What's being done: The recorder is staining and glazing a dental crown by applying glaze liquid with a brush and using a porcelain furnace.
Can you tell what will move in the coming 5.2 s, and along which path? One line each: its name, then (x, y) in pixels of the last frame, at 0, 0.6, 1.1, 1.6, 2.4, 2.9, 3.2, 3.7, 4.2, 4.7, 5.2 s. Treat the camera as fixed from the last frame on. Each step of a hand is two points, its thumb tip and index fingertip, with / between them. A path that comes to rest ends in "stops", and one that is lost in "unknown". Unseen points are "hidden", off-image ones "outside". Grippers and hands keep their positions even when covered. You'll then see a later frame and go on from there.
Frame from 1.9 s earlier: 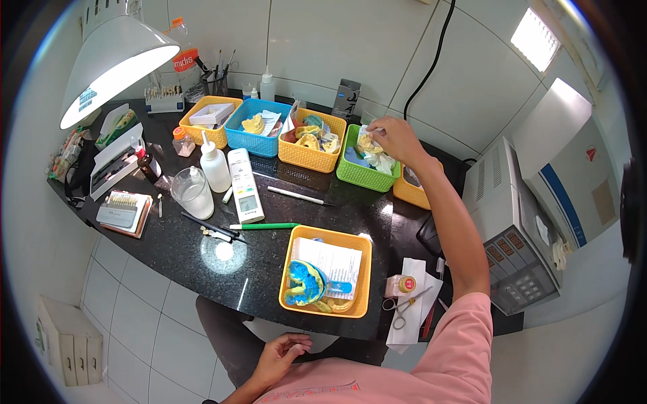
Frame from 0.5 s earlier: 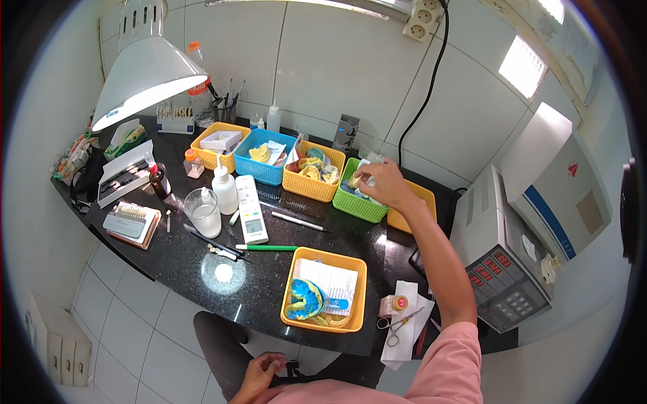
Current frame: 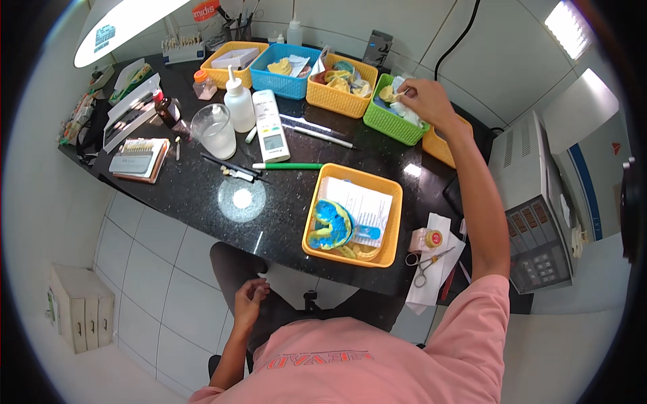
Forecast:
yellow dental cast: (388, 94) (411, 83) (417, 90) (397, 102) (392, 105) (393, 98) (389, 94) stops
small tooth-colored dental crown: hidden hidden hidden hidden hidden hidden hidden hidden hidden (583, 238) (559, 247)
left hand: (261, 285)/(264, 278) (260, 290)/(263, 284) (264, 286)/(267, 281) (263, 285)/(266, 279) (273, 283)/(276, 277) (266, 285)/(269, 280) (267, 286)/(270, 280) (265, 287)/(268, 282) (304, 278)/(304, 276) (308, 285)/(308, 287) (303, 279)/(304, 280)
right hand: (402, 97)/(402, 91) (429, 85)/(427, 84) (435, 90)/(432, 90) (407, 102)/(406, 98) (405, 100)/(400, 95) (407, 88)/(405, 88) (407, 87)/(407, 86) (404, 91)/(404, 88) (491, 240)/(495, 240) (588, 253)/(587, 247) (583, 239)/(582, 232)

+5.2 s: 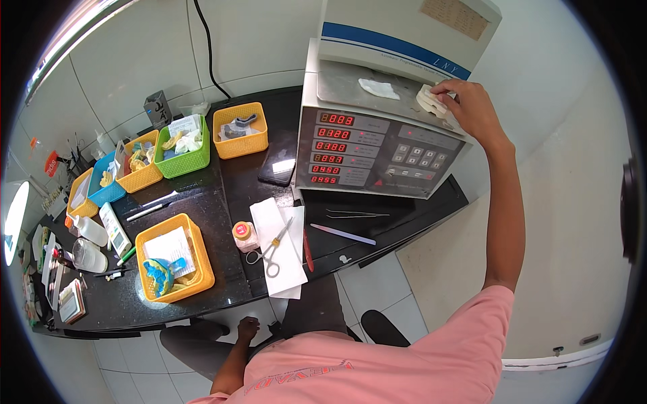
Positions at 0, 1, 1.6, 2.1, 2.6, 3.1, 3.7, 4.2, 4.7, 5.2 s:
small tooth-colored dental crown: (405, 125) (301, 223) (280, 256) (280, 256) (280, 256) (281, 256) (283, 256) (286, 262) stops
small white firing cotton pad: hidden (295, 223) (286, 259) (286, 259) (286, 259) hidden hidden hidden hidden hidden
left hand: (255, 318)/(257, 318) (301, 321)/(304, 309) (280, 314)/(281, 294) (277, 276)/(274, 263) (282, 277)/(274, 259) stops
right hand: (444, 93)/(438, 88) (315, 218)/(305, 212) (361, 232)/(360, 231) (332, 234)/(332, 252) (326, 231)/(323, 235) (286, 254)/(285, 246) (301, 248)/(287, 244) (298, 258)/(286, 243) (307, 257)/(300, 250) (303, 252)/(295, 243)

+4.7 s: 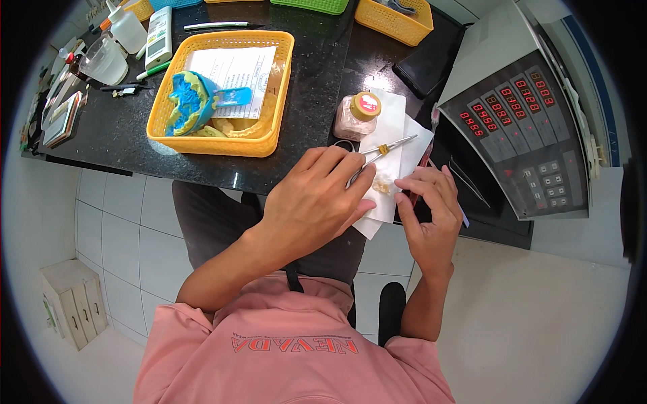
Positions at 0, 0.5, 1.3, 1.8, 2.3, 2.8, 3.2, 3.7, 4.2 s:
small white firing cotton pad: hidden hidden (401, 171) (584, 153) (577, 101) hidden hidden hidden hidden
right hand: (404, 192)/(404, 180) (401, 183)/(403, 167) (402, 173)/(406, 167) (581, 169)/(584, 167) (587, 113)/(588, 111) (584, 108)/(576, 93) (494, 166)/(492, 153) (396, 175)/(398, 169) (404, 163)/(410, 162)

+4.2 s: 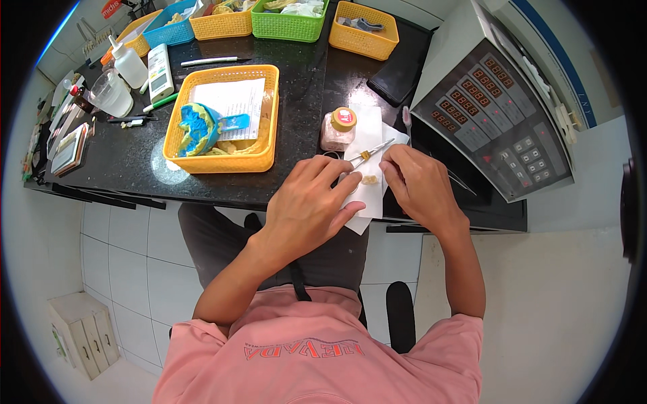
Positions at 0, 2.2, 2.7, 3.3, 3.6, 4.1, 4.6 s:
right hand: (386, 166)/(392, 164) (389, 180)/(391, 166) (379, 175)/(386, 167) (397, 181)/(396, 170) (380, 183)/(376, 166) (382, 178)/(381, 165) (381, 176)/(379, 164)

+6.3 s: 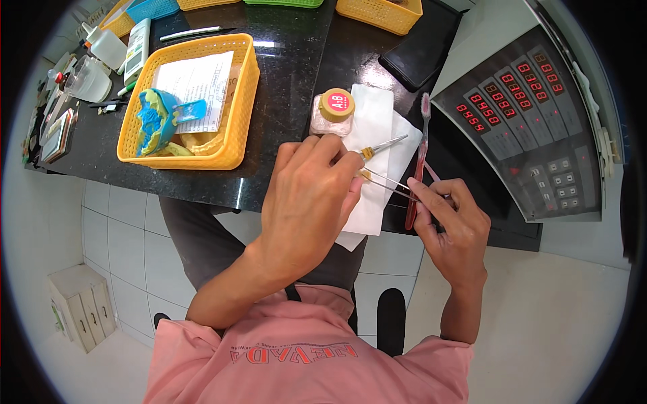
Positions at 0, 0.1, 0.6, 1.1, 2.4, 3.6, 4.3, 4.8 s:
curved metal tweezers: (394, 186) (394, 186) (396, 184) (399, 179) (468, 179) stops
red and pink toothbrush: (420, 162) (420, 162) (420, 162) (420, 162) (420, 162) (412, 197) stops
left hand: (355, 178)/(355, 167) (356, 179)/(355, 168) (355, 179)/(355, 170) (354, 178)/(354, 171) (331, 190)/(345, 173) (355, 184)/(351, 177) stops
right hand: (425, 205)/(417, 177) (424, 204)/(416, 177) (426, 205)/(419, 178) (425, 203)/(420, 177) (481, 197)/(484, 179) (430, 216)/(431, 200) (439, 213)/(438, 194) (444, 214)/(443, 194)

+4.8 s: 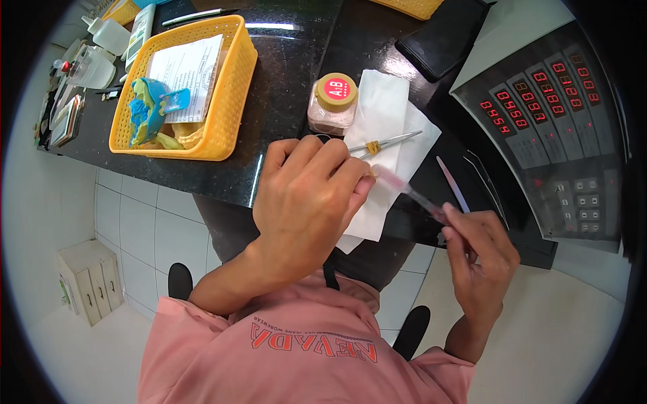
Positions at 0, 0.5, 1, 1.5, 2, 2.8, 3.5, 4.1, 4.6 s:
red and pink toothbrush: (424, 202) (434, 195) (422, 200) (442, 194) (449, 195) (431, 206) (445, 203) (459, 192) (444, 180)
right hand: (456, 223)/(458, 201) (452, 219)/(455, 197) (453, 223)/(455, 199) (461, 221)/(463, 196) (473, 218)/(472, 195) (457, 230)/(452, 207) (466, 229)/(461, 200) (472, 216)/(473, 192) (455, 202)/(461, 191)

